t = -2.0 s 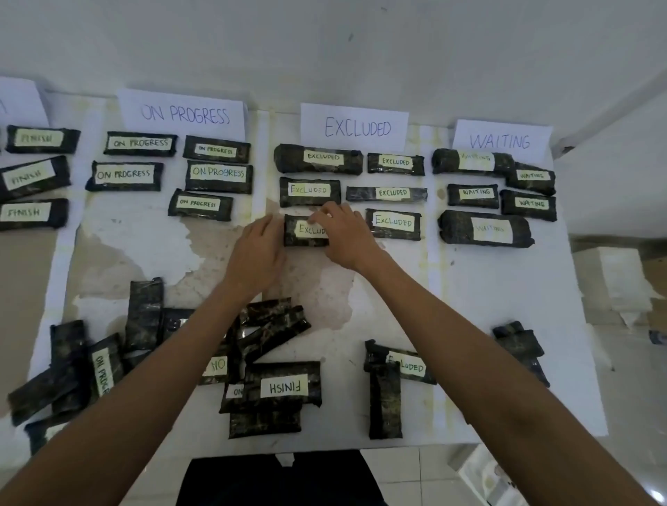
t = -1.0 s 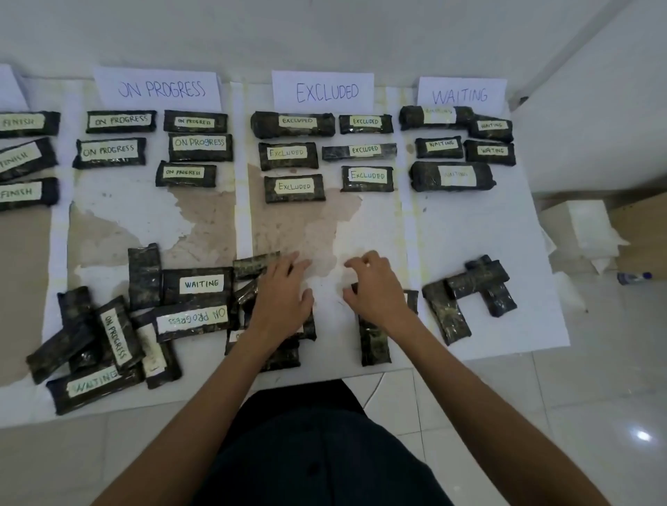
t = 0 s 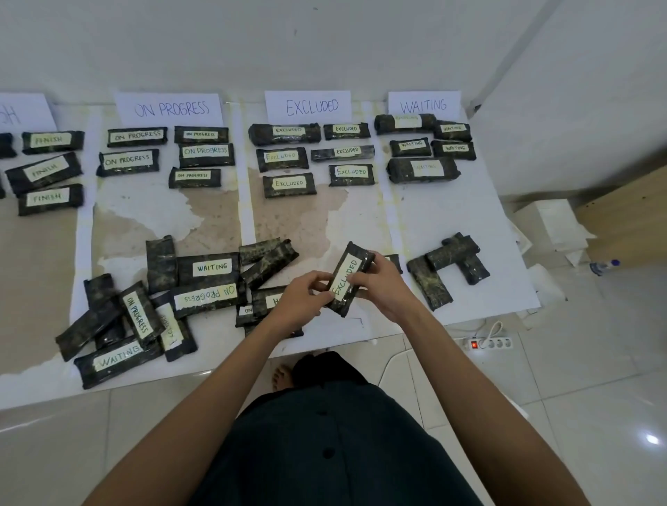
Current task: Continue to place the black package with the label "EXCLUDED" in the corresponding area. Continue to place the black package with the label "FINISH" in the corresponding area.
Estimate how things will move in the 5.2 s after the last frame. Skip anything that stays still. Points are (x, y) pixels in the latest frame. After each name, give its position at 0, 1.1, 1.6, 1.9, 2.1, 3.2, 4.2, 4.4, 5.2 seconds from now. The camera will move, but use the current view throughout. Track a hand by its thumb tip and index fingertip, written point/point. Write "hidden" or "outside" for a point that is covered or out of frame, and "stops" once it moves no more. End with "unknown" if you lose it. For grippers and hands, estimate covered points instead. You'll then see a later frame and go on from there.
black package labeled EXCLUDED: (348, 278) (351, 203) (353, 195) stops
black package labeled EXCLUDED: (390, 263) (390, 263) (390, 263) (390, 263) (373, 261) (291, 203) (292, 209) stops
black package labeled FINISH: (270, 264) (270, 264) (270, 264) (270, 264) (270, 264) (270, 264) (269, 264) (254, 259) (142, 239)
left hand: (331, 291)/(335, 277) (336, 210)/(334, 195) (342, 214)/(336, 191) (340, 248)/(337, 225) (336, 259)/(333, 235) (257, 246)/(255, 227) (238, 266)/(250, 255) (224, 259)/(237, 248) (94, 267)/(73, 250)
right hand: (347, 280)/(351, 260) (360, 213)/(357, 191) (364, 210)/(360, 186) (373, 267)/(363, 241) (383, 274)/(366, 254) (295, 230)/(280, 211) (282, 273)/(278, 241) (268, 270)/(256, 244) (159, 247)/(150, 226)

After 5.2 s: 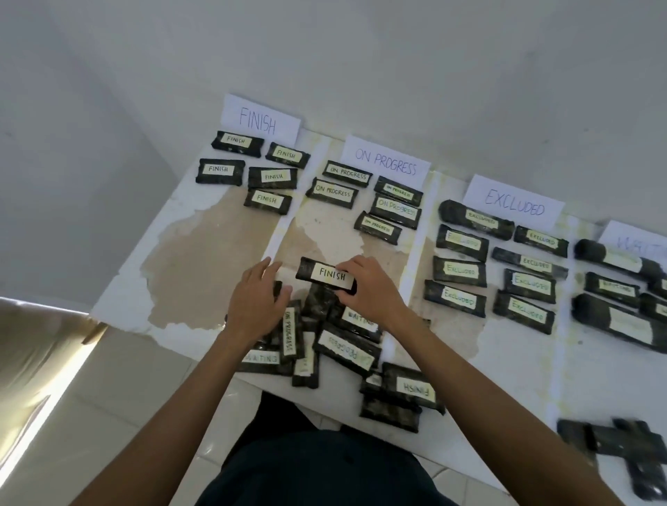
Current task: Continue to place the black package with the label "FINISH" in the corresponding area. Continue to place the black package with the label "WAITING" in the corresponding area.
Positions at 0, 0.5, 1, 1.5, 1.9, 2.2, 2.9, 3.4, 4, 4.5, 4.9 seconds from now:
black package labeled FINISH: (328, 275) (255, 216) (216, 194) stops
black package labeled WAITING: (254, 319) (254, 319) (254, 319) (254, 319) (254, 319) (258, 314) (256, 284) (303, 276) (414, 325) (546, 353) (590, 366)
left hand: (287, 284)/(278, 261) (221, 221)/(217, 199) (197, 202)/(195, 180) (207, 222)/(212, 202) (237, 317)/(246, 292) (242, 334)/(249, 303) (241, 296)/(249, 289) (285, 274)/(301, 262) (402, 341)/(404, 313) (536, 361)/(536, 333) (579, 373)/(579, 344)
right hand: (339, 289)/(338, 267) (263, 227)/(267, 210) (221, 199)/(222, 185) (226, 215)/(222, 198) (257, 274)/(253, 261) (276, 295)/(271, 282) (287, 288)/(284, 266) (309, 305)/(336, 261) (439, 369)/(464, 335) (567, 407)/(585, 391) (589, 402)/(598, 397)

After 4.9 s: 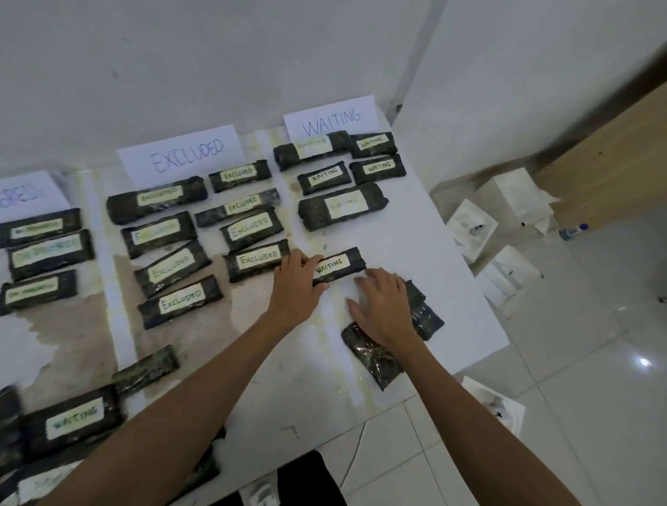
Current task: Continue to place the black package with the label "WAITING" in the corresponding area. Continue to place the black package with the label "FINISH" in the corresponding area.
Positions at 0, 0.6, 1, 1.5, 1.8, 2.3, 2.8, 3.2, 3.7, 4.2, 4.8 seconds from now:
black package labeled WAITING: (335, 266) (351, 244) stops
black package labeled FINISH: (411, 298) (411, 298) (378, 316) (387, 305) (384, 298) (350, 312) (279, 321) (162, 360) outside outside outside
left hand: (328, 281)/(317, 253) (340, 262)/(332, 237) (354, 290)/(359, 275) (367, 310)/(371, 287) (358, 293)/(367, 285) (340, 283)/(332, 276) (278, 335)/(275, 304) (157, 392)/(147, 350) outside outside outside
right hand: (349, 299)/(361, 284) (351, 298)/(359, 284) (400, 303)/(381, 290) (404, 315)/(398, 296) (409, 298)/(408, 287) (355, 336)/(365, 322) (266, 359)/(265, 339) (176, 379)/(179, 344) outside outside outside

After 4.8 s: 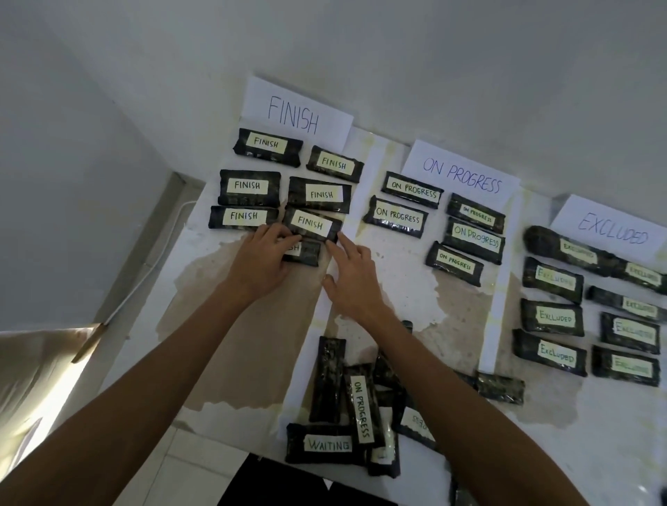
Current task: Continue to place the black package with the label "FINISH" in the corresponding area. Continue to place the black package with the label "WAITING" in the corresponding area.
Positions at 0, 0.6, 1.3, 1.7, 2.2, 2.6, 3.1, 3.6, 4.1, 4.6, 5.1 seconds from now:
black package labeled WAITING: (328, 380) (328, 378) (321, 360) (316, 377) (363, 373) (487, 416) outside outside outside outside outside
left hand: (278, 265)/(293, 238) (331, 370)/(323, 338) (329, 376)/(318, 339) (308, 374)/(332, 365) (362, 379)/(364, 363) (484, 410)/(466, 373) (654, 462)/(638, 412) outside outside outside outside
right hand: (328, 272)/(331, 238) (352, 340)/(347, 313) (356, 385)/(353, 363) (354, 386)/(353, 366) (364, 410)/(378, 359) (483, 440)/(496, 393) outside outside outside outside outside

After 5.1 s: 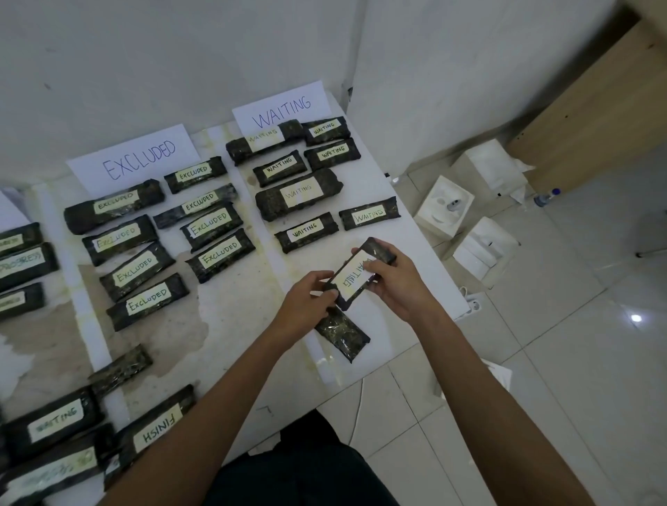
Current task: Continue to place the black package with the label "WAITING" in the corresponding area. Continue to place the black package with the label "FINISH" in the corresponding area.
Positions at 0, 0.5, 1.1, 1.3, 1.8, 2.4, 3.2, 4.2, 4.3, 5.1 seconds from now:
black package labeled WAITING: (359, 273) (346, 298) (327, 262) (321, 254) stops
black package labeled FINISH: (341, 332) (341, 332) (341, 332) (341, 332) (341, 332) (331, 322) (238, 330) outside outside outside
left hand: (334, 287)/(333, 270) (318, 281)/(318, 271) (295, 276)/(288, 261) (283, 286)/(272, 259) (284, 304)/(273, 272) (301, 326)/(300, 305) (209, 339)/(204, 320) outside outside outside
right hand: (363, 265)/(364, 244) (333, 289)/(331, 267) (342, 264)/(323, 240) (338, 256)/(319, 237) (321, 295)/(321, 261) (330, 327)/(325, 316) (245, 354)/(237, 306) outside outside outside

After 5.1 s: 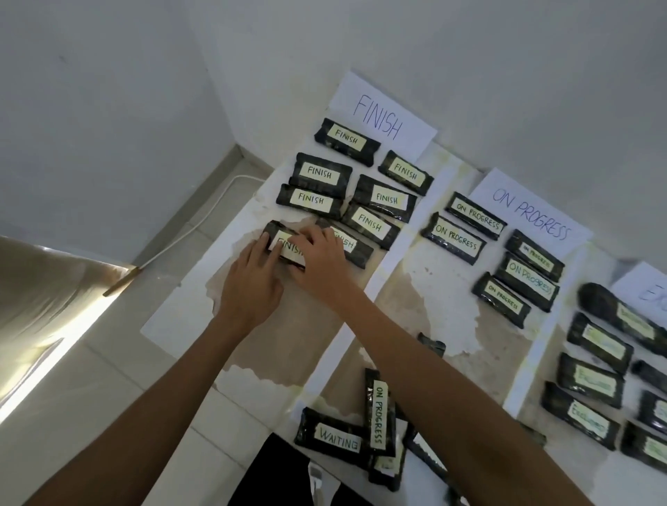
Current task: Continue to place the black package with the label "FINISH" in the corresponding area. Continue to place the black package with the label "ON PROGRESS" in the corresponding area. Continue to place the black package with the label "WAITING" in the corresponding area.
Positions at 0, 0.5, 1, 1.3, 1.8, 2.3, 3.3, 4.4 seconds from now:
black package labeled ON PROGRESS: (379, 412) (379, 412) (379, 412) (380, 404) (416, 367) (440, 271) stops
black package labeled ON PROGRESS: (429, 346) (429, 346) (429, 346) (429, 346) (429, 346) (429, 346) (418, 364) (451, 387)
left hand: (272, 286)/(277, 247) (281, 280)/(280, 241) (323, 365)/(321, 328) (334, 427)/(331, 388) (367, 395)/(364, 352) (407, 302)/(412, 266) (389, 376)/(387, 342) (445, 371)/(449, 369)
right hand: (294, 264)/(296, 243) (345, 265)/(340, 242) (374, 347)/(366, 321) (360, 423)/(387, 375) (409, 381)/(418, 345) (440, 291)/(437, 258) (410, 352)/(447, 346) (462, 384)/(473, 356)

